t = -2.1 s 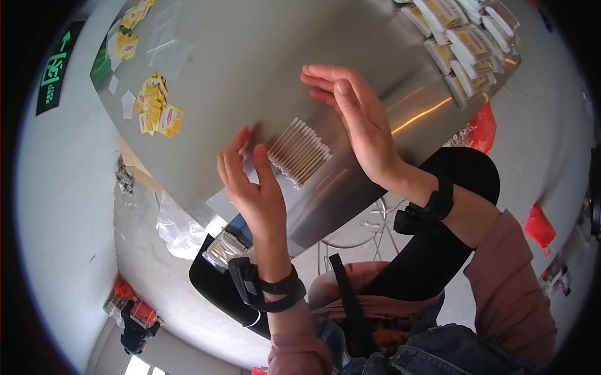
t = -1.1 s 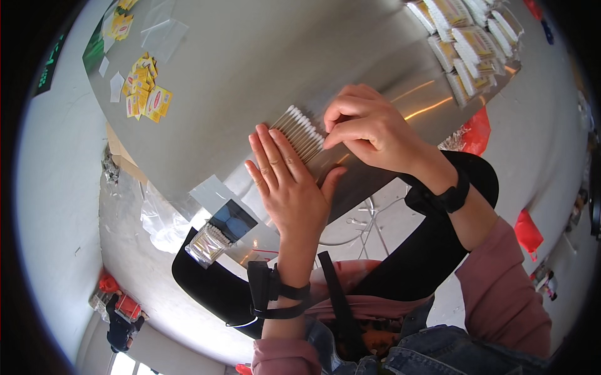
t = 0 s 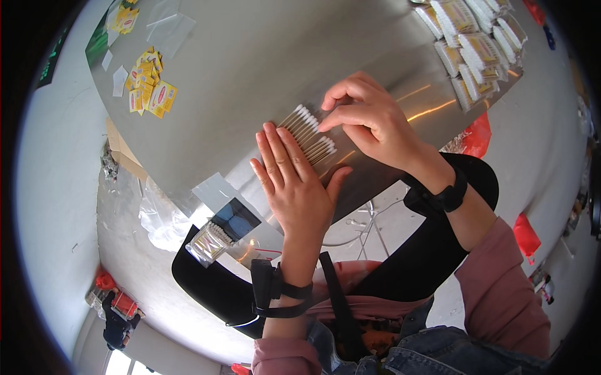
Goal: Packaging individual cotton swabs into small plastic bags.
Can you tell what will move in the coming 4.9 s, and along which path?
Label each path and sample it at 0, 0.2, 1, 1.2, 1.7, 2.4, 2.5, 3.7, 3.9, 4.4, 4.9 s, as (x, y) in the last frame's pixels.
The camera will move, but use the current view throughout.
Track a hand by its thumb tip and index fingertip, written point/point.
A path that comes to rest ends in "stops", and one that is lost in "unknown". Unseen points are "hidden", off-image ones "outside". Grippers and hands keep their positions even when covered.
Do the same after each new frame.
row of cotton swabs: (308, 140) (308, 139) (311, 143) (309, 143) (311, 144) (308, 157) (308, 157) (308, 157) (308, 159) (298, 161) (263, 193)
pair of cotton swabs: hidden hidden (291, 117) (291, 117) (291, 117) (294, 86) stops
right hand: (339, 119)/(334, 128) (339, 118)/(332, 126) (335, 109)/(326, 116) (330, 109)/(322, 116) (328, 106)/(318, 113) (314, 91)/(299, 63) (314, 95)/(298, 65) (361, 76)/(352, 40) (315, 107)/(306, 67) (292, 120)/(292, 78) (257, 159)/(235, 129)

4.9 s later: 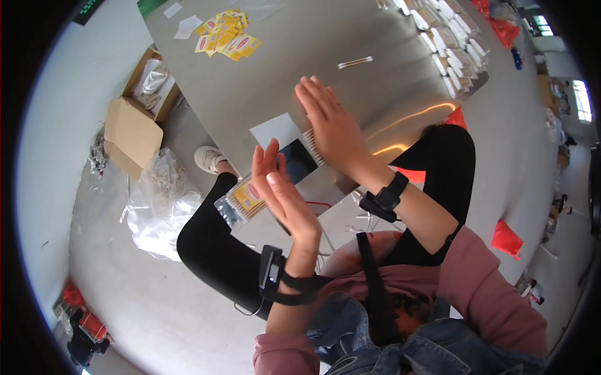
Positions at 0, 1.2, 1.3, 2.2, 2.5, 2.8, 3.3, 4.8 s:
row of cotton swabs: (314, 147) hidden hidden (292, 152) (296, 156) (295, 153) (296, 154) (281, 167)
small plastic swab bag with yellow label: (241, 202) (241, 202) (241, 202) (241, 202) (241, 202) (241, 202) (241, 202) (256, 185)
left hand: (269, 172)/(263, 145) (288, 152)/(270, 128) (277, 156)/(265, 128) (270, 158)/(259, 126) (255, 172)/(254, 140) (274, 161)/(264, 132) (275, 172)/(287, 173) (227, 165)/(239, 181)
right hand: (312, 116)/(303, 85) (288, 134)/(284, 101) (288, 133)/(279, 99) (289, 133)/(277, 104) (290, 132)/(279, 102) (288, 133)/(280, 101) (295, 127)/(280, 99) (279, 141)/(264, 114)

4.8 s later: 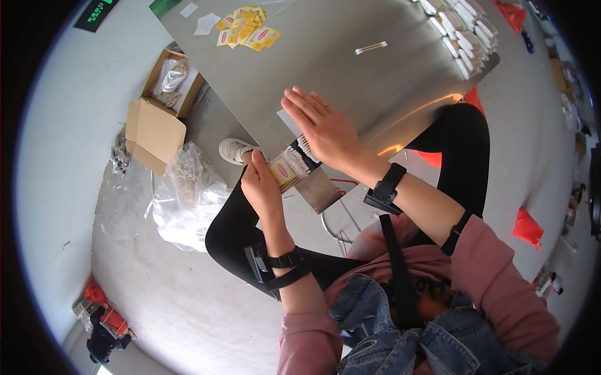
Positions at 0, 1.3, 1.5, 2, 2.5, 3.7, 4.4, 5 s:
row of cotton swabs: (308, 149) (300, 157) (299, 157) (297, 159) hidden (301, 156) (296, 159) (293, 162)
left hand: (255, 150)/(266, 166) (260, 148)/(271, 167) (260, 149)/(272, 166) (259, 149)/(268, 163) (260, 148)/(268, 165) (267, 154)/(269, 171) (274, 157)/(265, 160) (301, 181)/(281, 153)
right hand: (305, 124)/(288, 100) (294, 132)/(278, 109) (294, 133)/(278, 109) (291, 137)/(274, 112) (277, 154)/(258, 129) (305, 131)/(286, 117) (299, 135)/(280, 121) (296, 140)/(276, 123)

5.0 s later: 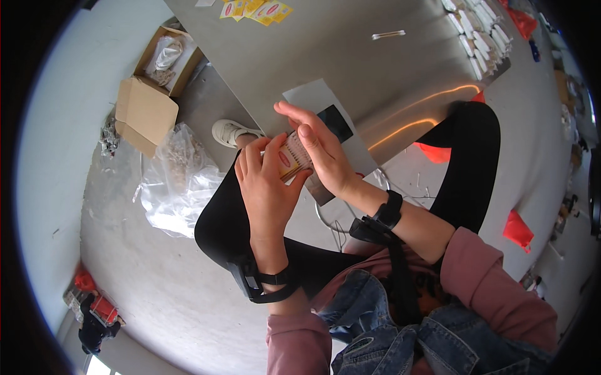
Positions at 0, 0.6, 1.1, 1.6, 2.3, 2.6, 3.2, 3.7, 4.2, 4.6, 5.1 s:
row of cotton swabs: (300, 149) (289, 158) (287, 157) hidden hidden hidden hidden hidden hidden hidden hidden
small plastic swab bag with yellow label: (289, 158) (286, 163) (283, 161) (285, 167) (338, 164) (354, 145) (350, 150) (351, 148) (352, 149) (348, 148) (355, 148)
left hand: (304, 169)/(284, 138) (303, 168)/(285, 137) (300, 166)/(282, 138) (291, 141)/(274, 144) (333, 161)/(328, 148) (357, 139)/(355, 131) (354, 146)/(349, 135) (338, 142)/(344, 135) (346, 141)/(345, 131) (348, 151)/(343, 133) (350, 148)/(351, 136)
right hand: (306, 125)/(282, 105) (299, 134)/(276, 109) (295, 129)/(274, 114) (301, 151)/(282, 162) (358, 152)/(339, 151) (369, 133)/(356, 132) (365, 137)/(352, 133) stops

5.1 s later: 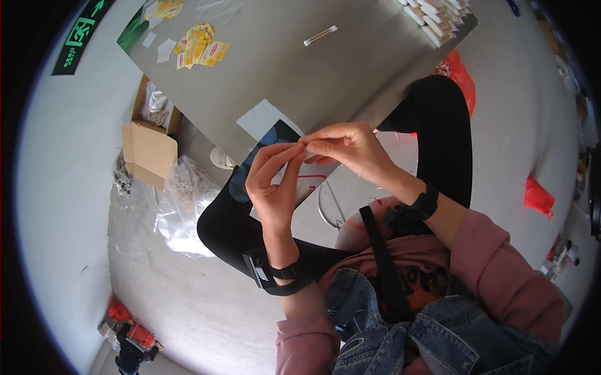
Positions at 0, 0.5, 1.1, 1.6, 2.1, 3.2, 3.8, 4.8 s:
left hand: (301, 154)/(298, 144) (301, 152)/(298, 146) (296, 161)/(295, 148) (286, 154)/(289, 144) (280, 156)/(287, 143) (299, 157)/(293, 149) (293, 160)/(290, 152) (307, 155)/(303, 146)

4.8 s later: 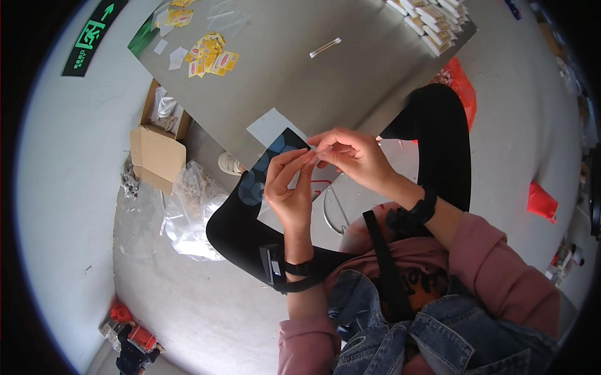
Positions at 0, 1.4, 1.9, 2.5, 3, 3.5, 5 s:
small plastic swab bag with yellow label: (314, 152) (314, 159) (317, 160) (313, 165) (314, 163) (311, 161) (376, 284)
left hand: (312, 161)/(308, 152) (310, 171)/(305, 162) (317, 167)/(313, 162) (305, 171)/(300, 169) (301, 171)/(298, 169) (300, 173)/(295, 171) (361, 252)/(365, 258)
right hand: (319, 152)/(318, 149) (324, 155)/(321, 152) (326, 154)/(328, 153) (327, 153)/(329, 153) (328, 152)/(329, 151) (325, 154)/(328, 154) (373, 256)/(375, 264)

